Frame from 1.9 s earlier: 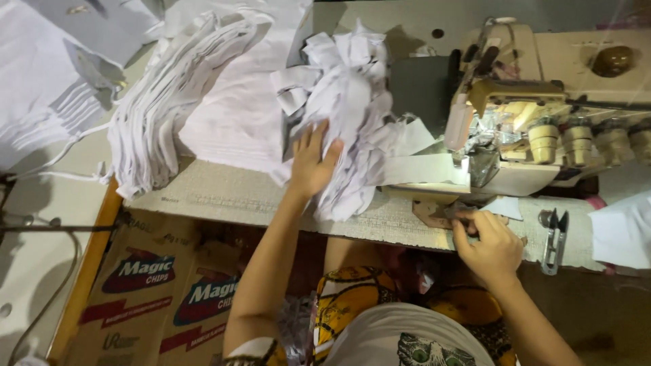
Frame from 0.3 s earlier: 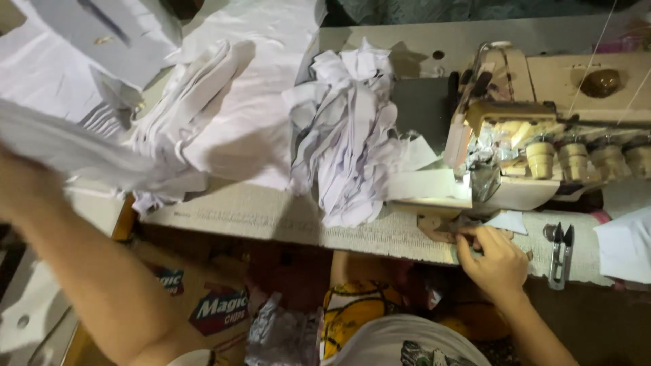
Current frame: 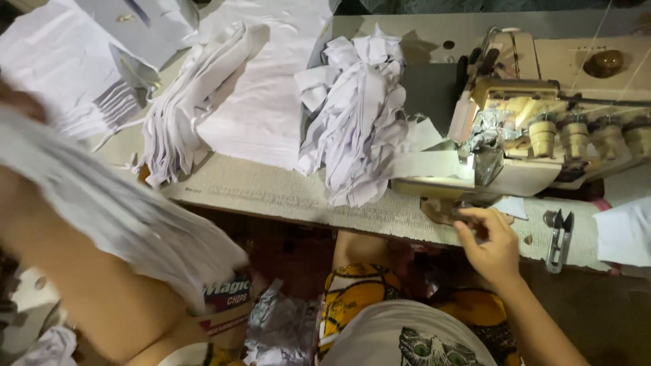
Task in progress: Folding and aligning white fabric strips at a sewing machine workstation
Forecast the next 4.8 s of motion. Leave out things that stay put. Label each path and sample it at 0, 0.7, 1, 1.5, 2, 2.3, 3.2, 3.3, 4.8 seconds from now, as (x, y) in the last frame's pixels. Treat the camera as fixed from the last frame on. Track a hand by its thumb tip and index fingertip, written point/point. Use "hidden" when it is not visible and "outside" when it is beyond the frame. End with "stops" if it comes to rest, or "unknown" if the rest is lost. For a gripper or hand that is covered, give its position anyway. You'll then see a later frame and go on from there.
bundle of white fabric strips: (112, 208) (441, 227) (462, 221) (468, 232) (477, 242) (484, 240) (473, 239) (470, 239) (467, 242)
left hand: outside/(10, 96) (424, 177)/(423, 151) (457, 200)/(458, 177) (473, 198)/(455, 197) (462, 190)/(460, 201) (476, 194)/(464, 206) (456, 186)/(445, 220) (456, 186)/(447, 219) (465, 190)/(438, 218)
right hand: (455, 223)/(459, 213) (443, 220)/(473, 171) (459, 203)/(479, 175) (470, 212)/(480, 180) (483, 207)/(487, 183) (489, 189)/(492, 182) (493, 181)/(484, 194) (473, 200)/(482, 197) (478, 213)/(486, 198)

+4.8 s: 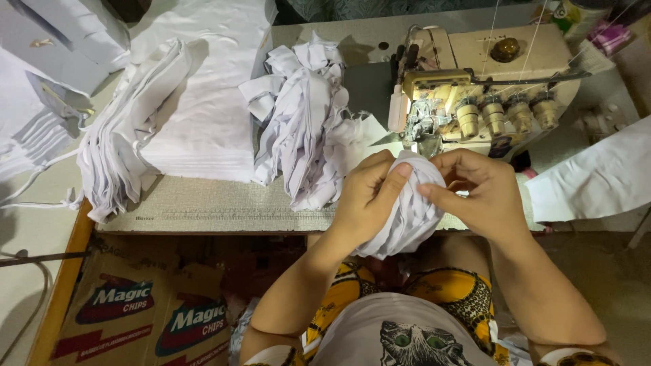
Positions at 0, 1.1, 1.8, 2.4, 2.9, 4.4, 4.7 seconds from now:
bundle of white fabric strips: (409, 206) (410, 203) (404, 193) (286, 146) (251, 94) (269, 112) (307, 112)
left hand: (407, 165)/(388, 196) (399, 193)/(409, 194) (399, 178)/(418, 187) (193, 125)/(223, 150) (177, 137)/(224, 53) unknown
right hand: (424, 187)/(429, 173) (431, 177)/(465, 172) (471, 228)/(416, 207) (462, 233)/(433, 237) (425, 221)/(412, 201) (367, 213)/(364, 199) (363, 225)/(365, 194)

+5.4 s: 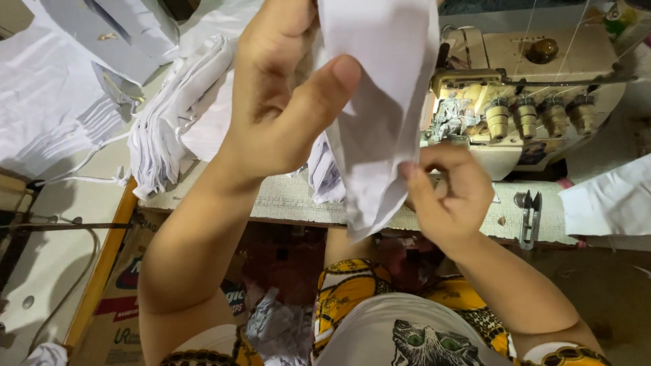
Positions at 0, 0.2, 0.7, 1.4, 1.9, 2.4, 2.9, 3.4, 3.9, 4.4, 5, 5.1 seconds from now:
bundle of white fabric strips: (381, 102) (387, 97) (403, 93) (400, 86) (399, 93) (346, 115) (321, 175) (338, 209) (363, 208) (353, 199) stops
left hand: (351, 61)/(362, 66) (357, 74)/(377, 35) (353, 63)/outside (379, 72)/(365, 34) (379, 71)/(378, 28) (265, 50)/(209, 78) (99, 121)/(130, 111) (179, 180)/(173, 179) (212, 169)/(191, 194) (501, 220)/(516, 199) (522, 219)/(517, 212) (526, 220)/(520, 216)
right hand: (414, 166)/(422, 160) (419, 166)/(406, 161) (478, 154)/(463, 165) (408, 153)/(396, 125) (401, 154)/(386, 109) (418, 208)/(397, 206) (503, 209)/(481, 200) (501, 229)/(482, 205) (548, 207)/(540, 198) (521, 222)/(536, 219) (533, 225)/(542, 224) (532, 227)/(537, 226)

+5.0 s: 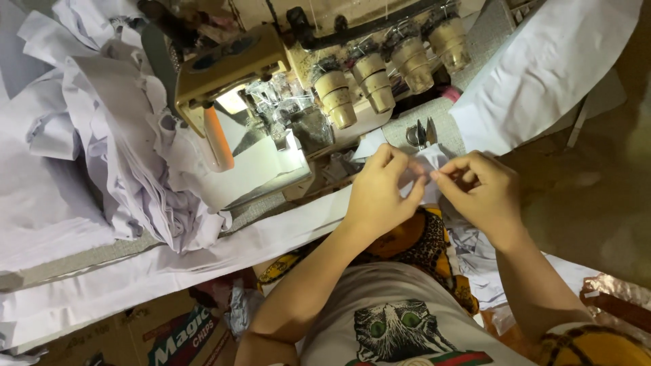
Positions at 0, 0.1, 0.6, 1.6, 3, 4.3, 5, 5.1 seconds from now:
white fabric strip: (417, 178) (416, 180) (418, 183) (349, 217) (274, 208) (278, 158) (294, 170) (293, 167)
left hand: (424, 179)/(417, 173) (429, 182)/(422, 177) (427, 178)/(420, 181) (339, 222)/(351, 199) (175, 246)/(186, 261) (263, 160)/(247, 165) (274, 190)/(275, 168) (271, 193)/(267, 162)
right hand: (438, 173)/(446, 171) (437, 176)/(442, 175) (435, 180)/(433, 182) (374, 202)/(369, 193) (335, 189)/(339, 183) (307, 143)/(300, 132) (309, 175)/(304, 157) (307, 172)/(300, 144)

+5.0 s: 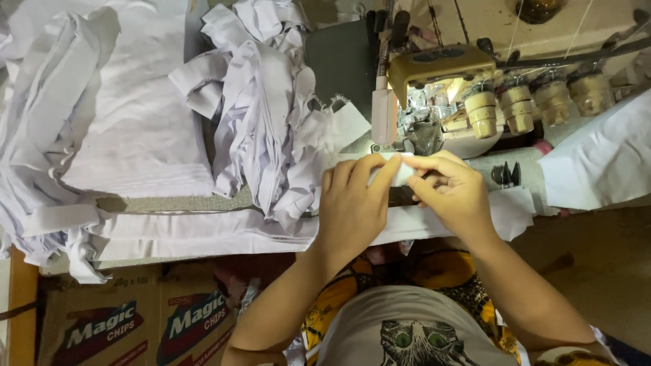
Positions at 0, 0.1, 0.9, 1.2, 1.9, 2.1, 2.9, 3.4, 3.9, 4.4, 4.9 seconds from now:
white fabric strip: (397, 171) (399, 167) (391, 169) (393, 170) (347, 132) stops
white fabric strip: hidden hidden hidden hidden hidden (481, 213) (490, 214) (491, 213) (494, 213) (474, 232) (367, 171)
left hand: (388, 179)/(396, 160) (388, 180)/(394, 153) (377, 160)/(370, 125) (381, 166)/(361, 120) (472, 236)/(475, 236) (488, 225)/(493, 224) (490, 220)/(492, 221) (490, 220)/(492, 223) (482, 225)/(481, 226) (473, 233)/(496, 229) (350, 176)/(349, 142)
right hand: (412, 177)/(412, 161) (413, 174)/(412, 149) (422, 151)/(435, 164) (515, 179)/(516, 180) (503, 211)/(518, 211) (501, 217)/(500, 212) (510, 217)/(509, 218) (505, 220)/(512, 213) (522, 218)/(525, 215) (482, 230)/(479, 213) (406, 163)/(415, 143)

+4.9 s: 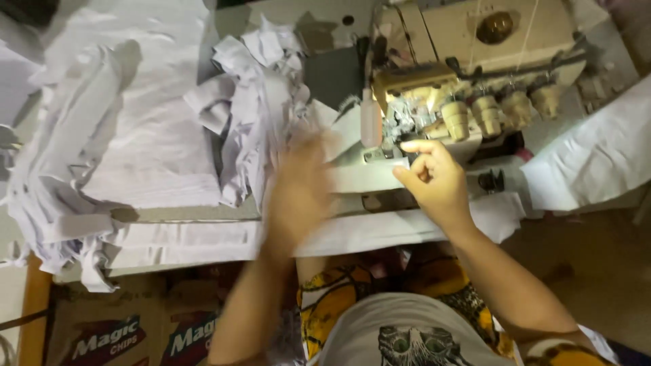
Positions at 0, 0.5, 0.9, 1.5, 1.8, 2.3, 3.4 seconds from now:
white fabric strip: (361, 178) (381, 167) (355, 169) stops
white fabric strip: hidden hidden hidden (450, 213) (454, 216) (484, 227) (354, 166)
left hand: (343, 177)/(342, 147) (379, 200)/(377, 161) outside outside (426, 254)/(420, 264) (475, 225)/(471, 224) (327, 170)/(325, 158)
right hand: (395, 168)/(403, 150) (431, 185)/(432, 172) (491, 197)/(491, 194) (519, 209)/(527, 208) (517, 214)/(525, 222) (510, 232)/(510, 219) (398, 167)/(399, 156)

